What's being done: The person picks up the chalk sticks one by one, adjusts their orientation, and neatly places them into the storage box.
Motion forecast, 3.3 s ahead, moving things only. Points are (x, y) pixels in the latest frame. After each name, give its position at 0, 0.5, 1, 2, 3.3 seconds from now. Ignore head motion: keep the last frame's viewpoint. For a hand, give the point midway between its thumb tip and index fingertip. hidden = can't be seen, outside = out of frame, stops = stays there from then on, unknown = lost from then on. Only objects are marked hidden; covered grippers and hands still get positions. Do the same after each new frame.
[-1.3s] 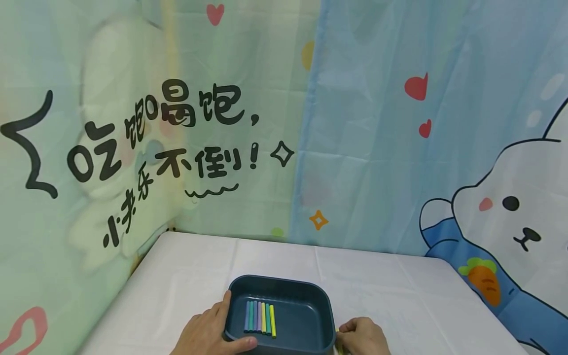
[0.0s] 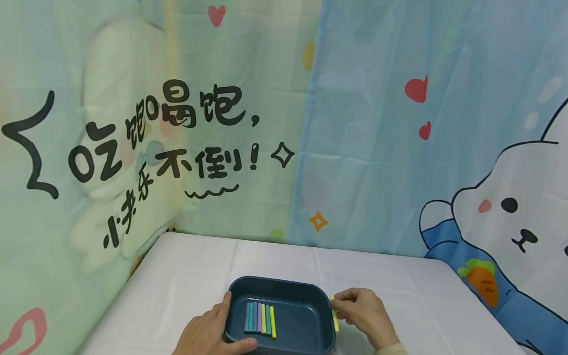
yellow chalk stick: (335, 315) (310, 311) (293, 312) (278, 321) (277, 321)
right hand: (347, 293) (326, 290) (311, 292) (297, 299) (319, 270)

